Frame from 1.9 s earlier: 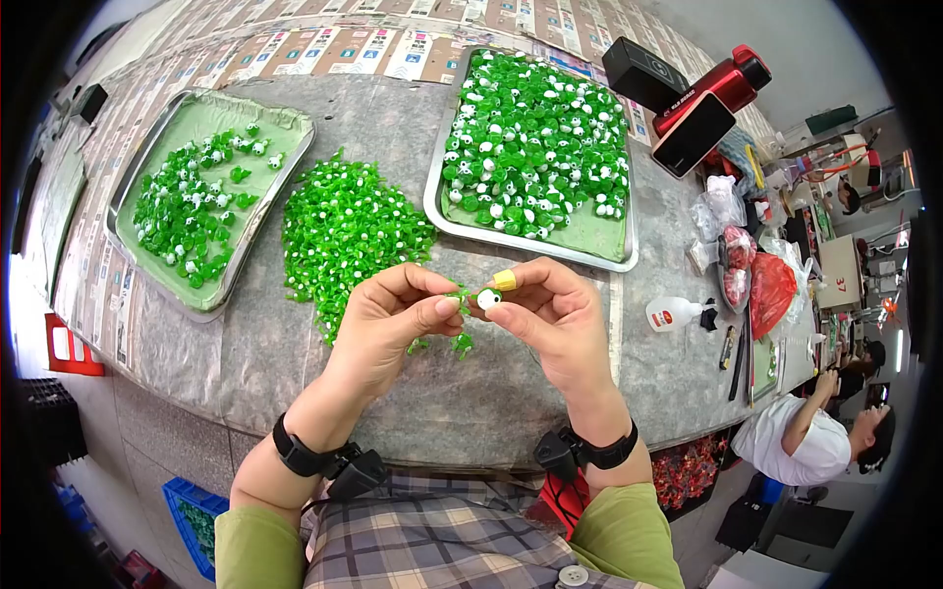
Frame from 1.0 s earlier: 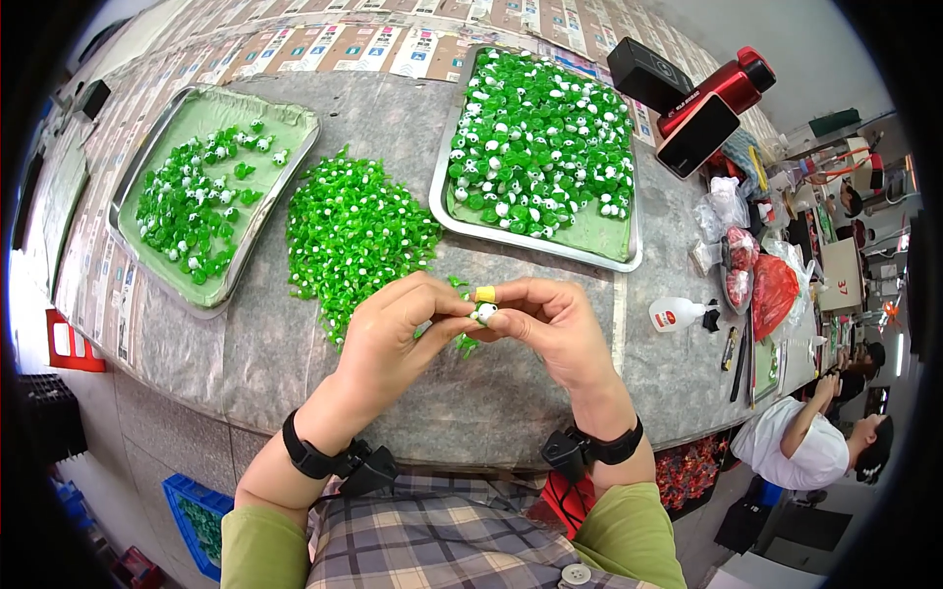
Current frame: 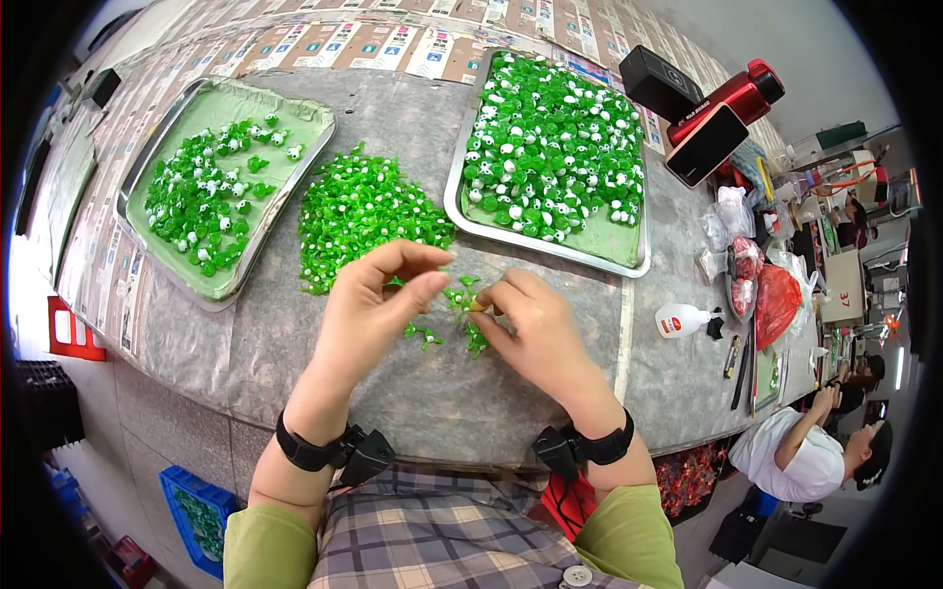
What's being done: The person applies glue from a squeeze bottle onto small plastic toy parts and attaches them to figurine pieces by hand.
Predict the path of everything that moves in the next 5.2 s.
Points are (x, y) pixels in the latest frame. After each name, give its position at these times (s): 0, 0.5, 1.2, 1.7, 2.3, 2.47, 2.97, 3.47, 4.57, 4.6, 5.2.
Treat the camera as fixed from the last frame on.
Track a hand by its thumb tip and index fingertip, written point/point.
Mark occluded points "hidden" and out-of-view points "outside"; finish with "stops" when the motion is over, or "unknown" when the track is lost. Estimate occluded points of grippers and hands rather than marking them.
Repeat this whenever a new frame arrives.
white glue squeeze bottle: (679, 320) (679, 320) (698, 276) (622, 335) (597, 333) (615, 329) (624, 333) (604, 325) (680, 324) stops
left hand: (434, 270)/(440, 254) (461, 297)/(463, 284) (467, 299)/(472, 291) (458, 292)/(468, 290) (463, 293)/(470, 294) (462, 292)/(468, 297) (464, 292)/(467, 286) (463, 291)/(465, 279) (450, 283)/(453, 271) (451, 282)/(453, 271) (465, 295)/(467, 286)
right hand: (483, 317)/(491, 306) (760, 307)/(773, 298) (685, 287)/(694, 259) (568, 384)/(638, 308) (546, 370)/(624, 305) (561, 368)/(638, 302) (581, 369)/(645, 307) (581, 352)/(636, 298) (635, 249)/(646, 225) (614, 238)/(621, 215) (531, 305)/(539, 254)

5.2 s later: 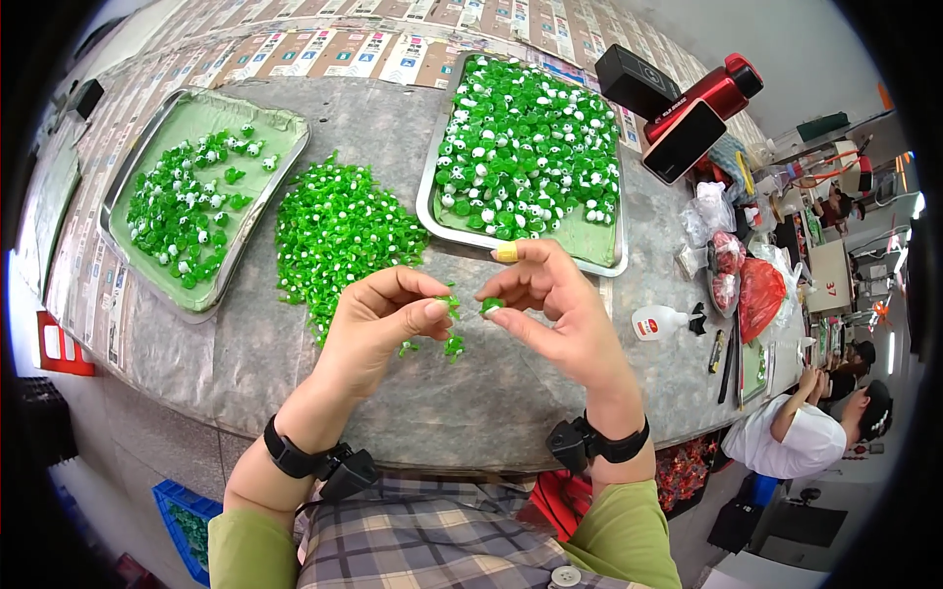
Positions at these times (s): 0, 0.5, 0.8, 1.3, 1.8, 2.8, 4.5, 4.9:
white glue squeeze bottle: (656, 321) (656, 321) (656, 321) (656, 321) (656, 321) (656, 321) (631, 319) (583, 354)
green and white panda head: (491, 306) (469, 318) (469, 313) (471, 305) (474, 316) hidden hidden hidden
left hand: (436, 301)/(439, 292) (444, 312)/(450, 303) (440, 306)/(443, 297) (438, 303)/(440, 296) (452, 328)/(450, 314) (225, 215)/(258, 184) (438, 301)/(444, 299) (438, 303)/(445, 299)
right hand: (504, 309)/(510, 258) (489, 313)/(479, 271) (482, 317)/(473, 296) (482, 317)/(483, 291) (484, 315)/(467, 295) (457, 309)/(461, 293) (622, 360)/(667, 286) (525, 400)/(607, 324)

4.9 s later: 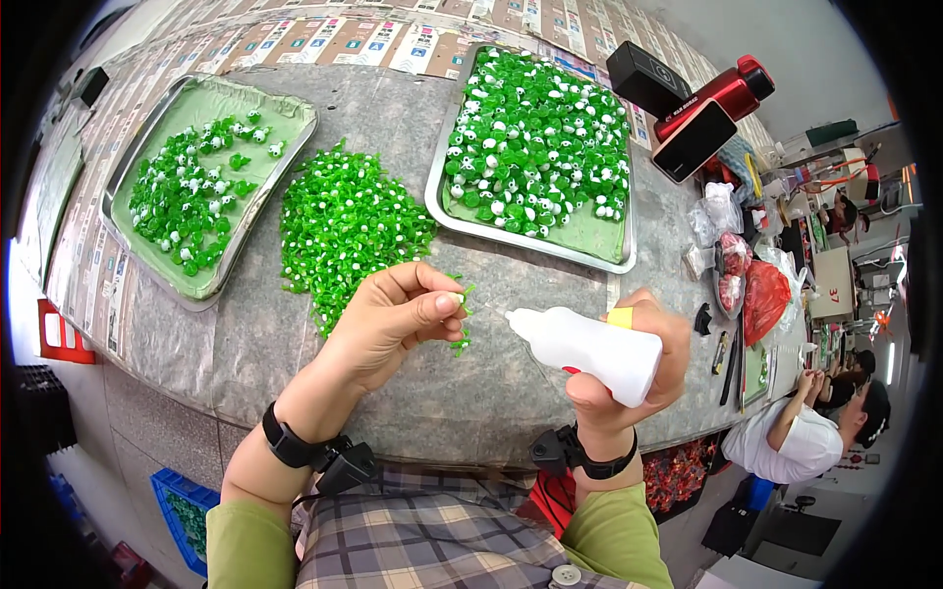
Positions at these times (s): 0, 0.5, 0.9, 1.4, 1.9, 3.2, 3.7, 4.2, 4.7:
white glue squeeze bottle: (592, 350) (581, 350) (597, 342) (606, 344) (591, 334) (660, 301) stops
small green toy body: (463, 302) (464, 301) (463, 299) (461, 293) (459, 292) (451, 282) (454, 283) (466, 292) (446, 283)
green and white panda head: hidden hidden hidden hidden hidden hidden (570, 213) (489, 271) (469, 280)
left hand: (445, 295)/(452, 291) (449, 296)/(454, 295) (447, 293)/(452, 298) (446, 291)/(447, 282) (448, 292)/(447, 277) (436, 283)/(436, 272) (440, 285)/(443, 277) (451, 292)/(451, 282) (431, 279)/(435, 270)
right hand: (534, 395)/(618, 320) (521, 389)/(605, 321) (539, 383)/(620, 315) (581, 408)/(635, 311) (540, 375)/(614, 308) (572, 229)/(578, 216) (570, 223)/(580, 209) (497, 287)/(502, 258) (486, 283)/(470, 267)

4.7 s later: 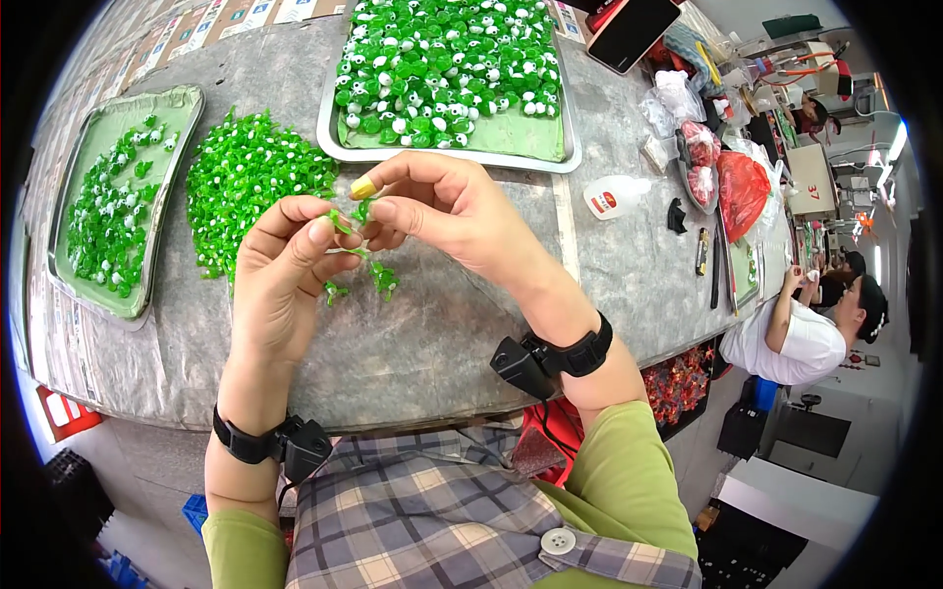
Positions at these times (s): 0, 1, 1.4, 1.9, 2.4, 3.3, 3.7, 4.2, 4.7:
small green toy body: (339, 222) (349, 229) (340, 228) (356, 230) (354, 234) (193, 186) hidden hidden hidden
green and white panda head: (364, 212) (377, 221) (372, 228) (378, 226) (368, 229) (196, 176) hidden hidden hidden
small green toy body: hidden hidden hidden hidden hidden (348, 242) (345, 239) (345, 233) (339, 217)
left hand: (318, 222)/(325, 212) (329, 228)/(335, 217) (322, 228)/(328, 217) (331, 232)/(334, 220) (346, 243)/(342, 228) (188, 208)/(203, 190) (223, 204)/(249, 169) (336, 239)/(344, 216) (323, 221)/(340, 194)
right hand: (382, 210)/(363, 197) (398, 225)/(386, 201) (383, 240)/(374, 214) (390, 237)/(382, 211) (384, 238)/(379, 218) (387, 233)/(382, 213) (369, 248)/(371, 233) (461, 180)/(460, 153) (611, 210)/(623, 185)

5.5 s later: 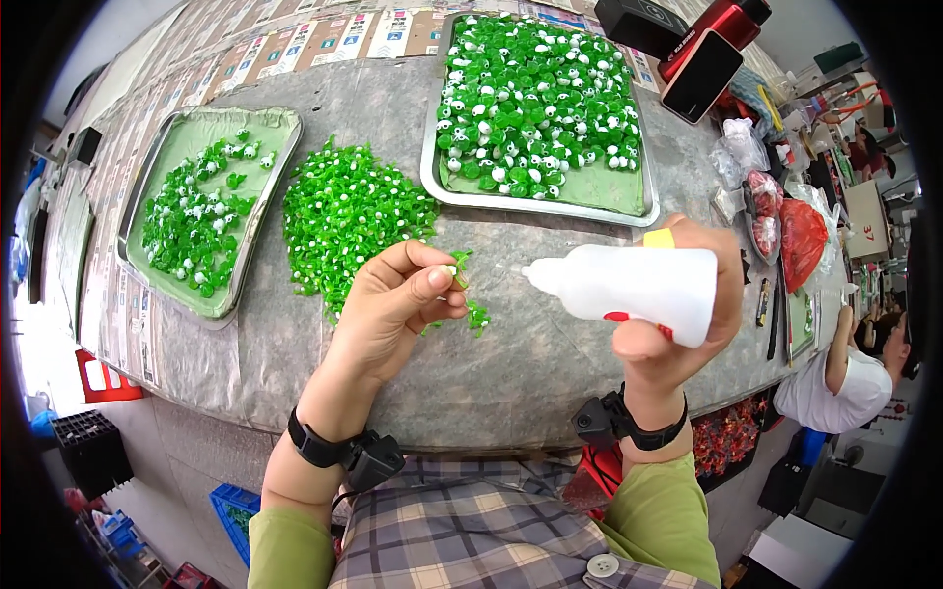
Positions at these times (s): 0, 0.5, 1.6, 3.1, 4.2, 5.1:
white glue squeeze bottle: (631, 287) (586, 294) (591, 286) (690, 257) stops
green and white panda head: hidden hidden hidden (588, 160) (477, 276) (476, 276)
left hand: (438, 270)/(444, 264) (440, 271)/(446, 268) (434, 266)/(437, 252) (429, 258)/(431, 248) (447, 280)/(452, 267) (451, 279)/(447, 267)
right hand: (562, 361)/(655, 245) (529, 339)/(598, 261) (534, 323)/(604, 250) (593, 171)/(599, 158) (497, 267)/(481, 259) (492, 284)/(484, 260)

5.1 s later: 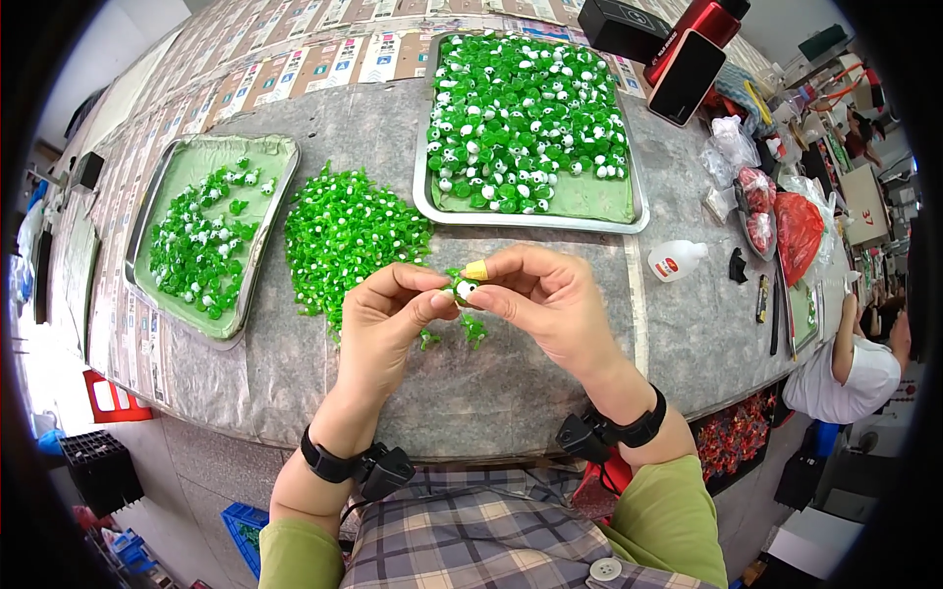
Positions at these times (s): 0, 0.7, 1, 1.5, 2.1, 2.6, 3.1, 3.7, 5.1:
white glue squeeze bottle: (673, 261) (673, 261) (673, 261) (673, 261) (673, 261) (699, 230) (596, 270) (554, 295) (625, 247)
small green toy body: (455, 293) (460, 299) (353, 250) hidden hidden hidden hidden hidden hidden
green and white panda head: (467, 290) (471, 294) (356, 240) hidden hidden hidden hidden hidden hidden
small green toy body: hidden hidden (444, 291) (439, 285) (418, 274) (448, 285) (450, 288) (450, 290) (445, 281)
left hand: (443, 294)/(440, 283) (453, 307)/(448, 296) (345, 262)/(354, 252) (375, 258)/(385, 243) (410, 275)/(422, 256) (433, 288)/(447, 266) (435, 289)/(442, 280) (435, 289)/(441, 283) (430, 286)/(434, 269)
right hand: (481, 297)/(474, 275) (484, 295)/(464, 275) (486, 275)/(477, 266) (456, 286)/(459, 271) (738, 217)/(757, 207) (689, 236)/(695, 211) (582, 324)/(653, 222) (509, 340)/(575, 255) (623, 270)/(664, 211)

